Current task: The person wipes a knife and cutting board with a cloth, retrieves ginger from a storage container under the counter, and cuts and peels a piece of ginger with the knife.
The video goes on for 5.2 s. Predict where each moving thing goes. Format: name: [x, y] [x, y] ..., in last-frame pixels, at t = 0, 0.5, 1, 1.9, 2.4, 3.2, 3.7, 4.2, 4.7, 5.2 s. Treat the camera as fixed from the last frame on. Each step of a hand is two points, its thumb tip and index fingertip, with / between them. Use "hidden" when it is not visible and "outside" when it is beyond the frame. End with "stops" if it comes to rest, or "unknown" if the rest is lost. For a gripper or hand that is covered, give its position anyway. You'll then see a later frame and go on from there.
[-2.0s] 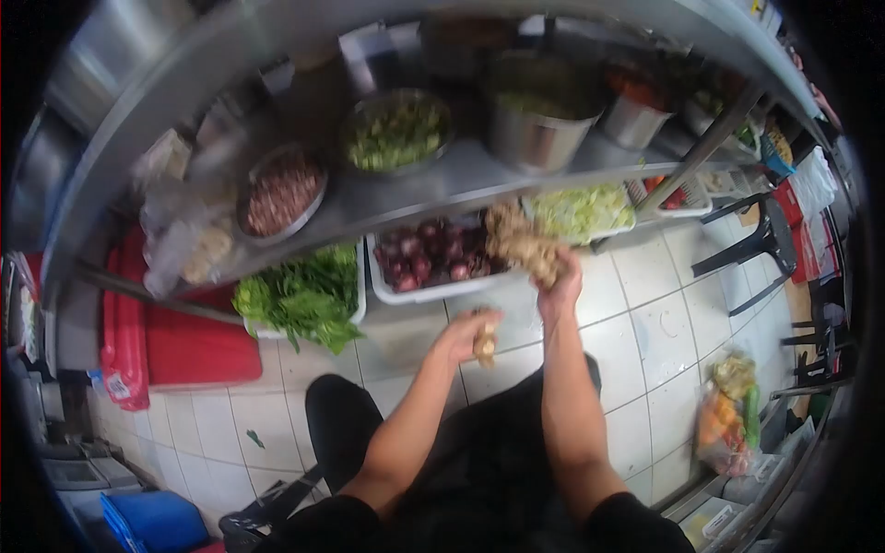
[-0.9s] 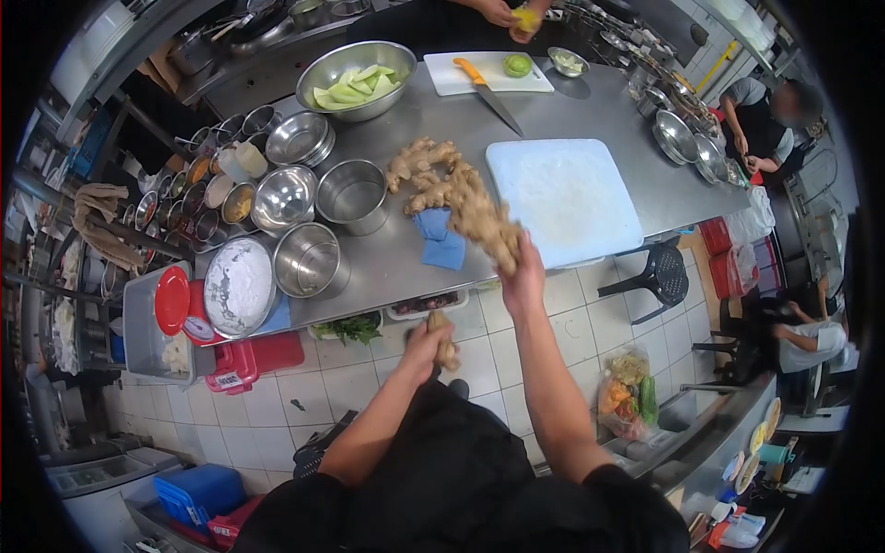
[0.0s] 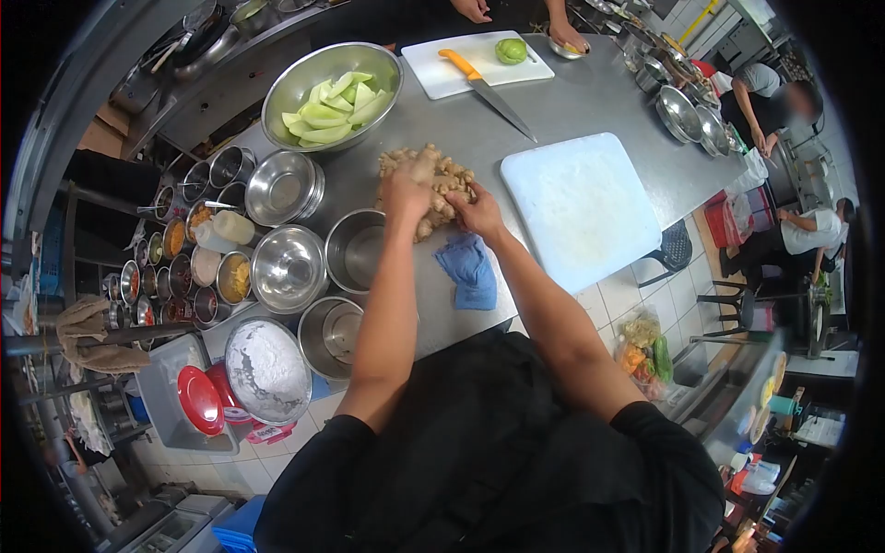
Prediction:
large knobbly ginger cluster: [445, 187] [407, 178] stops
blue cloth: [469, 272] [469, 272] [463, 267] [511, 262] [561, 336] [583, 343] [540, 312] [511, 236] stops
left hand: [429, 181]/[411, 157] [389, 153]/[378, 150] [455, 175]/[438, 162] [532, 296]/[532, 279] [595, 318]/[608, 312] [602, 333]/[616, 338] [569, 289]/[573, 295] [526, 257]/[524, 229] stops
right hand: [447, 194]/[465, 186] [454, 230]/[465, 215] [474, 280]/[473, 257] [538, 269]/[545, 257] [591, 320]/[596, 295] [614, 354]/[623, 340] [562, 320]/[582, 293] [529, 327]/[536, 326] [708, 524]/[679, 495] unknown

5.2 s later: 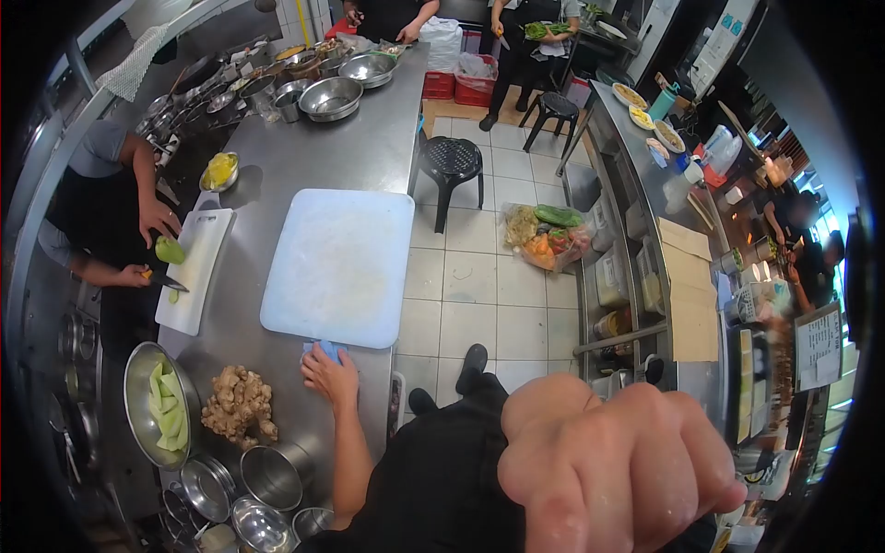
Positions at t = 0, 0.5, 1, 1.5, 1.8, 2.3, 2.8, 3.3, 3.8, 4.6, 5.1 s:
blue cloth: [326, 353] [331, 352] [337, 352] [343, 354] [333, 367] [307, 390] [305, 332] [301, 301] [287, 421] [324, 418] [324, 418]
chef's knife with orange handle: hidden hidden [334, 144] [334, 144] [334, 144] [352, 149] [341, 158] [258, 318] [302, 327] [280, 322] [287, 318]
left hand: [340, 352]/[315, 345] [337, 352]/[318, 345] [339, 354]/[322, 347] [339, 353]/[321, 347] [339, 355]/[315, 348] [288, 384]/[284, 378] [277, 328]/[275, 306] [276, 291]/[265, 295] [259, 425]/[257, 434] [240, 350]/[243, 362] [250, 349]/[252, 360]
right hand: [751, 495]/[647, 518] [709, 505]/[615, 482] outside/[525, 530] [370, 310]/[347, 308] [346, 171]/[350, 160] [370, 138]/[363, 131] [373, 159]/[368, 142] [316, 285]/[286, 272] [336, 289]/[313, 275] stops

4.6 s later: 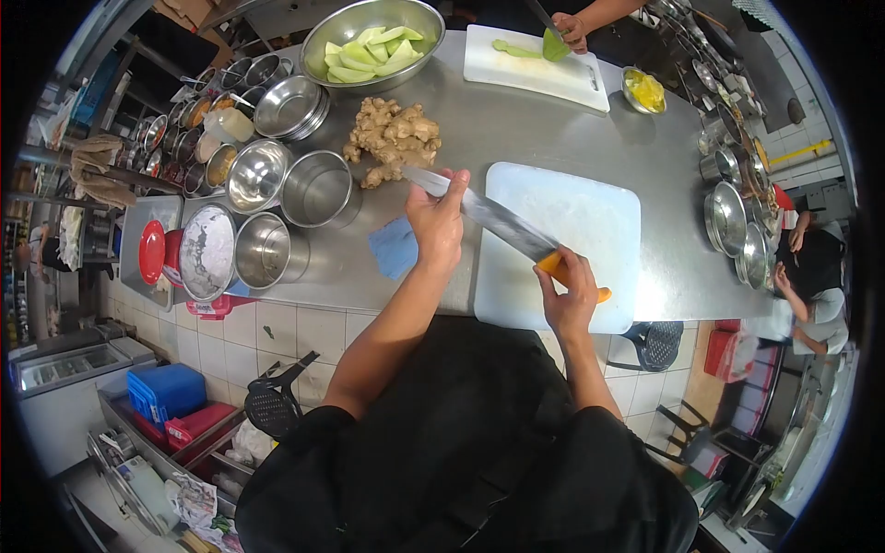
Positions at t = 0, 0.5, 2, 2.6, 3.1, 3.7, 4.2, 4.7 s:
small ginger piece: hidden hidden hidden hidden hidden [478, 212] [516, 231] [517, 232]
small ginger knob: hidden hidden hidden hidden hidden [453, 212] [490, 223] [488, 220]
chef's knife with orange handle: [505, 227] [510, 232] [565, 238] [554, 247] [527, 250] [480, 229] [514, 270] [518, 288]
left hand: [464, 171]/[449, 172] [467, 179]/[453, 178] [404, 373]/[402, 380] [387, 348]/[372, 360] [409, 128]/[393, 120] [457, 217]/[452, 205] [498, 229]/[488, 218] [497, 228]/[486, 217]
right hand: [540, 269]/[561, 248] [541, 274]/[560, 253] [582, 277]/[596, 260] [570, 286]/[583, 273] [539, 281]/[557, 284] [489, 286]/[496, 288] [518, 324]/[524, 323] [525, 339]/[530, 338]

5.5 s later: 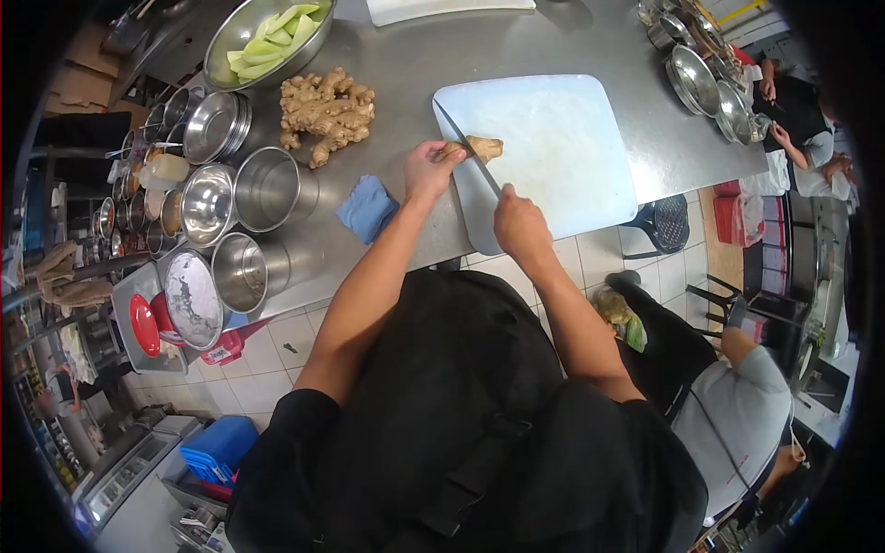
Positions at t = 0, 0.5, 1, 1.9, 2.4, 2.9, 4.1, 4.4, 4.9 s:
small ginger piece: [483, 148] [484, 146] [438, 159] [198, 295] [198, 301] [203, 308] [199, 333] [209, 316] [201, 311]
small ginger knob: [451, 151] [424, 147] [397, 144] stops
chef's knife with orange handle: [477, 160] [532, 144] [514, 142] [203, 247] [199, 352] [211, 350] [220, 294] [200, 292] [205, 335]
left hand: [462, 153]/[449, 146] [447, 142]/[433, 118] [457, 166]/[428, 158] [195, 298]/[198, 282] [202, 314]/[198, 288] [205, 322]/[201, 297] [195, 340]/[196, 309] [202, 318]/[210, 296] [202, 330]/[205, 310]
right hand: [505, 205]/[509, 203] [543, 194]/[547, 196] [514, 194]/[511, 198] [215, 286]/[235, 268] [208, 349]/[203, 289] [221, 342]/[214, 285] [233, 299]/[240, 264] [220, 301]/[229, 274] [217, 336]/[217, 290]

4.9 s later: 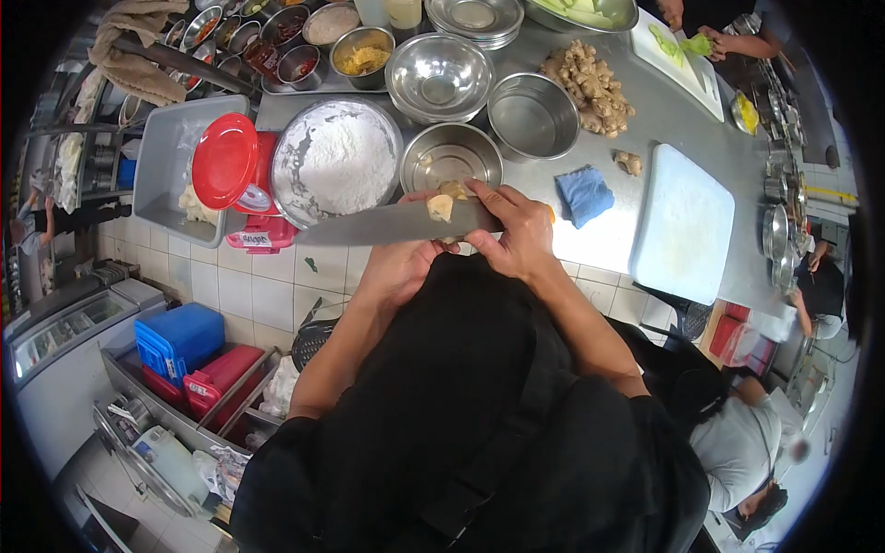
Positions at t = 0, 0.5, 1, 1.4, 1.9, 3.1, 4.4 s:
small ginger piece: [451, 192] [437, 207] [467, 187] [475, 192] [440, 198] [458, 185] [454, 208]
chef's knife with orange handle: [415, 223] [457, 164] [420, 208] [423, 208] [435, 174] [422, 237] [480, 203]
left hand: [431, 216]/[437, 192] [419, 215]/[428, 184] [444, 211]/[450, 197] [444, 217]/[451, 197] [452, 209]/[436, 174] [448, 203]/[437, 173] [431, 209]/[442, 189]
right hand: [459, 237]/[474, 180] [502, 202]/[507, 205] [472, 227]/[478, 180] [480, 226]/[481, 184] [486, 207]/[486, 180] [485, 240]/[482, 179] [519, 225]/[529, 204]

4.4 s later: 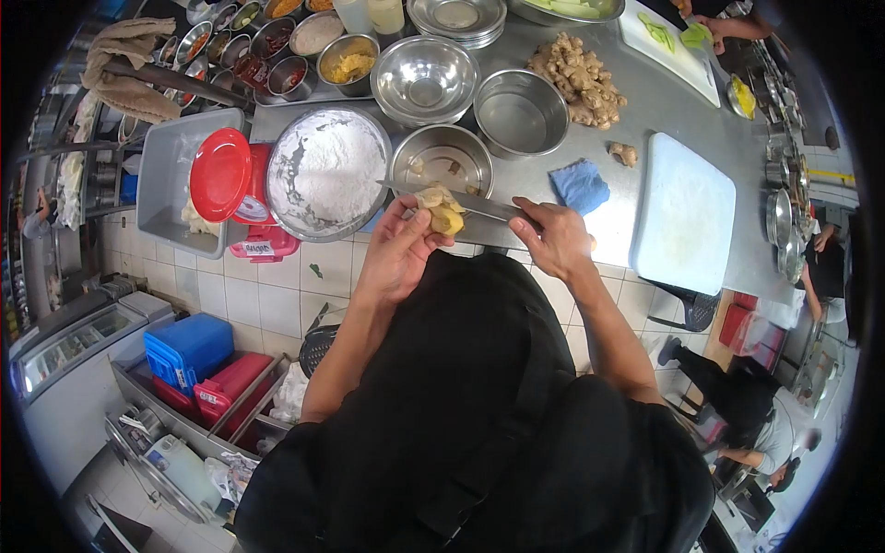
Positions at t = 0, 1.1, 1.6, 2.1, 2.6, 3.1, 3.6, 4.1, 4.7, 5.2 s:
small ginger piece: [441, 210] [453, 197] [442, 224] [421, 207] [460, 186] [410, 176] [449, 175] [466, 191] [465, 197] [462, 201]
chef's knife with orange handle: [470, 203] [412, 213] [427, 201] [470, 179] [513, 205] [562, 211] [463, 152] [416, 263] [414, 270] [411, 263]
left hand: [418, 212]/[428, 191] [440, 226]/[436, 195] [435, 232]/[433, 206] [433, 216]/[412, 185] [497, 190]/[455, 166] [439, 163]/[410, 158] [431, 178]/[447, 157] [444, 203]/[442, 179] [449, 212]/[444, 186] [443, 218]/[442, 191]
right hand: [509, 223]/[520, 202] [463, 231]/[470, 194] [481, 225]/[487, 206] [502, 206]/[527, 194] [519, 226]/[554, 191] [589, 255]/[619, 230] [518, 206]/[524, 173] [472, 269]/[486, 177] [470, 271]/[485, 184] [476, 267]/[486, 185]

